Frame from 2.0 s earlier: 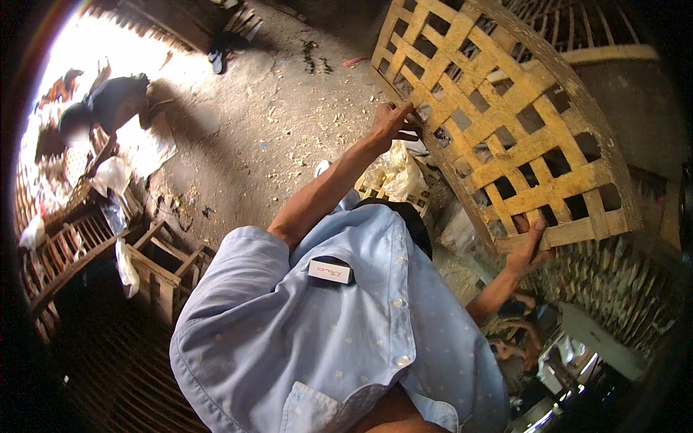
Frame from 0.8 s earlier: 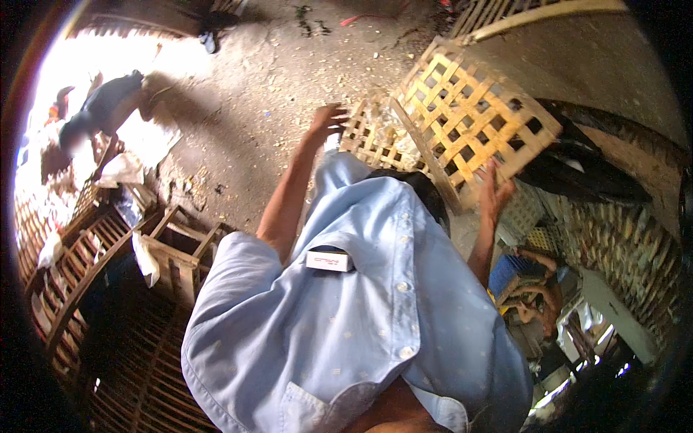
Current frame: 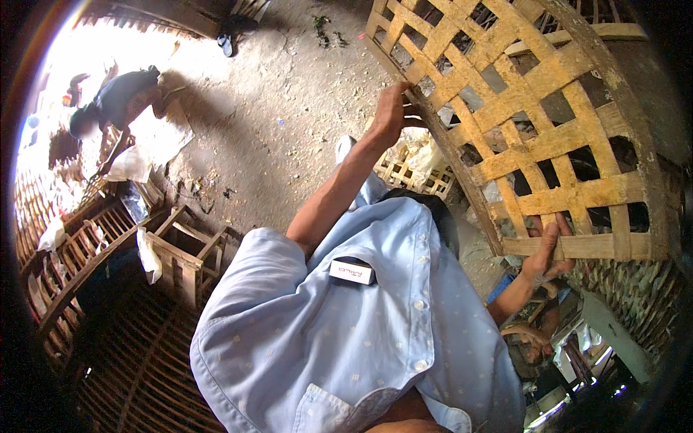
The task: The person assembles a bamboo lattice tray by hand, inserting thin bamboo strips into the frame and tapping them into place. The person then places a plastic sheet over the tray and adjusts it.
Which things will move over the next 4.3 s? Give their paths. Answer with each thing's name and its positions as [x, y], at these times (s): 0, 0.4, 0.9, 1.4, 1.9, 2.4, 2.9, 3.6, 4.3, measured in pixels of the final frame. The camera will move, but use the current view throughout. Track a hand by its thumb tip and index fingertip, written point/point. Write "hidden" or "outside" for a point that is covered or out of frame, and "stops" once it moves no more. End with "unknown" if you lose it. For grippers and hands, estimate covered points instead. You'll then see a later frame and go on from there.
woven bamboo lattice tray: [518, 119] [512, 114] [515, 113] [521, 114] [523, 113] [520, 111] [513, 105] [510, 112] [522, 107]
left hand: [411, 85]/[422, 92] [396, 74]/[410, 77] [389, 72]/[407, 77] [424, 96]/[421, 91] [437, 108]/[427, 83] [415, 91]/[419, 95] [403, 87]/[421, 96] [407, 102]/[418, 106] [442, 127]/[436, 112]
right hand: [553, 224]/[557, 212] [558, 227]/[560, 216] [555, 225]/[558, 213] [552, 224]/[555, 213] [551, 222]/[553, 209] [546, 221]/[549, 208] [550, 216]/[551, 202] [546, 213]/[546, 200] [544, 213]/[547, 199]

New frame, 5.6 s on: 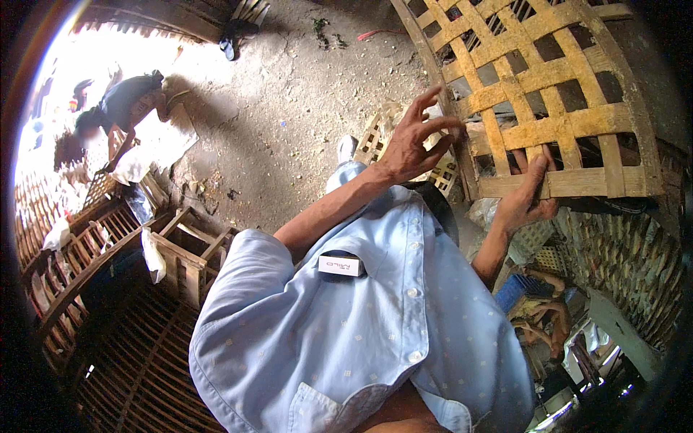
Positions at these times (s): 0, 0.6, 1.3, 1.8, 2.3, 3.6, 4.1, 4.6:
woven bamboo lattice tray: [520, 67] [520, 65] [517, 65] [521, 61] [524, 59] [513, 58] [510, 54] [484, 49]
left hand: [448, 137]/[450, 119] [453, 136]/[459, 116] [429, 134]/[426, 97] [447, 144]/[457, 122] [454, 153]/[462, 120] [450, 158]/[461, 138] [446, 142]/[432, 115] [434, 120]/[434, 115]
right hand: [540, 156]/[539, 149] [536, 152]/[535, 142] [533, 146]/[532, 135] [535, 139]/[536, 127] [535, 132]/[533, 123] [526, 122]/[520, 115] [523, 120]/[520, 112] [520, 126]/[515, 116]

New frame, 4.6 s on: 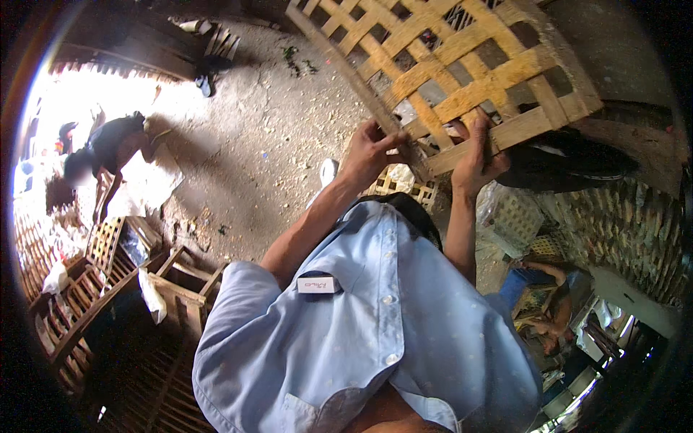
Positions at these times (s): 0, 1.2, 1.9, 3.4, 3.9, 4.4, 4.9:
woven bamboo lattice tray: [439, 54] [410, 107] [412, 74] [448, 85] [444, 83] [438, 81] [430, 81]
left hand: [401, 130]/[402, 126] [339, 66]/[348, 74] [290, 78]/[313, 66] [347, 87]/[344, 82] [334, 83]/[334, 83] [346, 91]/[342, 85] [348, 98]/[345, 88]
right hand: [483, 120]/[478, 111] [488, 78]/[501, 53] [526, 132]/[521, 122] [551, 157]/[545, 149] [545, 163]/[549, 152] [537, 156]/[533, 147] [521, 159]/[522, 147]

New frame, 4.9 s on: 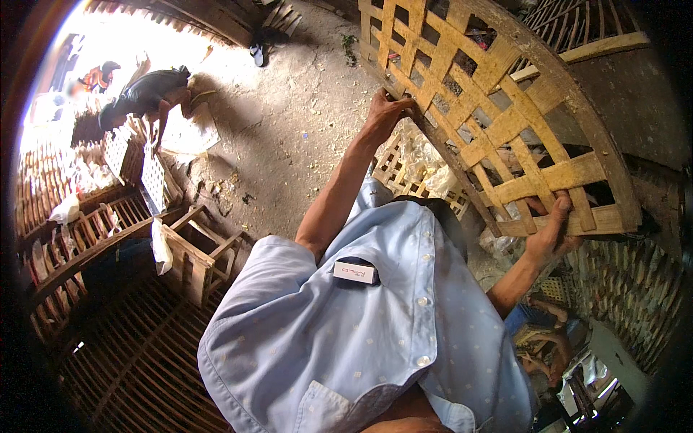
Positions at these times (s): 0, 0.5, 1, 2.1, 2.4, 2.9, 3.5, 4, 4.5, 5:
woven bamboo lattice tray: [493, 103] [489, 98] [492, 97] [471, 92] [477, 88] [487, 83] [484, 83] [503, 93] [487, 87] [493, 84]
left hand: [408, 99]/[406, 89] [418, 103]/[410, 85] [408, 93]/[400, 79] [405, 100]/[405, 100] [410, 103]/[411, 96] [419, 110]/[405, 85] [432, 115]/[425, 106] [453, 152]/[446, 117] [426, 111]/[428, 116] [436, 120]/[430, 116]
right hand: [563, 198]/[564, 187] [562, 189]/[557, 177] [565, 192]/[561, 178] [548, 171]/[544, 161] [549, 172]/[545, 163] [557, 169]/[549, 160] [548, 167]/[546, 159] [553, 164]/[547, 157] [545, 163]/[543, 154] [551, 160]/[544, 151]

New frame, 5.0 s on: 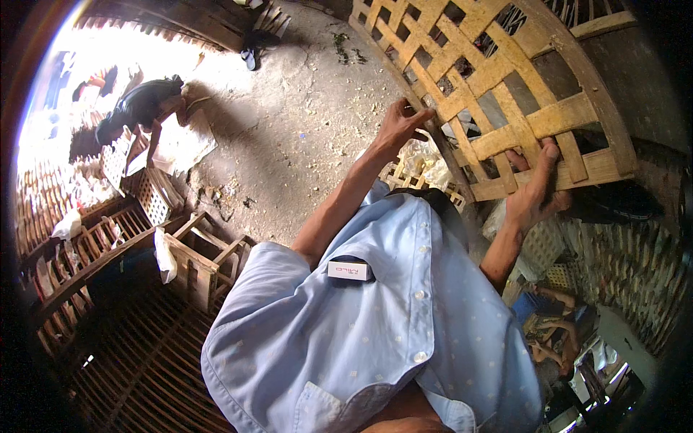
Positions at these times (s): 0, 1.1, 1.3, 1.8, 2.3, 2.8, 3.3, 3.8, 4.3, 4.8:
woven bamboo lattice tray: [485, 70] [487, 71] [491, 68] [503, 69] [470, 94] [439, 202] [485, 316] [496, 312] [502, 273] [520, 283]
left hand: [430, 111]/[424, 107] [441, 123]/[442, 124] [434, 121]/[445, 125] [465, 180]/[472, 157] [397, 98]/[416, 99] [434, 141]/[439, 160] [372, 138]/[366, 140] [470, 208]/[466, 208] [515, 231]/[512, 228] [523, 219]/[517, 214]
right hand: [549, 144]/[542, 136] [544, 139]/[538, 134] [547, 138]/[541, 130] [564, 147]/[553, 131] [504, 154]/[507, 144] [451, 240]/[463, 227] [490, 334]/[488, 330] [502, 351]/[498, 345] [524, 319]/[525, 314] [546, 339]/[544, 333]

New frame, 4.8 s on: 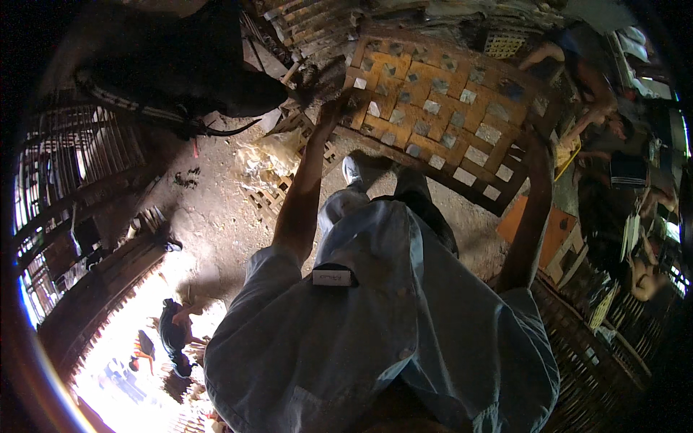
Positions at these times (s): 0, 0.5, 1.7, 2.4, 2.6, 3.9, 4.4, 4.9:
woven bamboo lattice tray: [444, 117] [414, 126] [405, 69] [405, 69] [405, 69] [405, 69] [405, 69] hidden
woven bamboo lattice tray: [281, 182] [281, 182] [281, 182] [281, 182] [281, 182] [292, 176] [277, 169] [221, 180]
crumpled translucent plastic sheet: [267, 158] [267, 158] [267, 158] [267, 158] [267, 158] [267, 165] [260, 188] [249, 174]
left hand: [334, 100]/[336, 99] [346, 138]/[345, 138] [366, 142]/[358, 139] [403, 268]/[403, 267] [402, 272]/[402, 270] [291, 151]/[267, 162] [259, 207]/[251, 205] [259, 187]/[255, 188]
right hand: [525, 128]/[519, 123] [482, 99]/[485, 102] [447, 97]/[448, 99] [476, 142]/[475, 145] [462, 150]/[461, 151] [334, 136]/[341, 123] [322, 137]/[323, 137] [277, 146]/[287, 145]

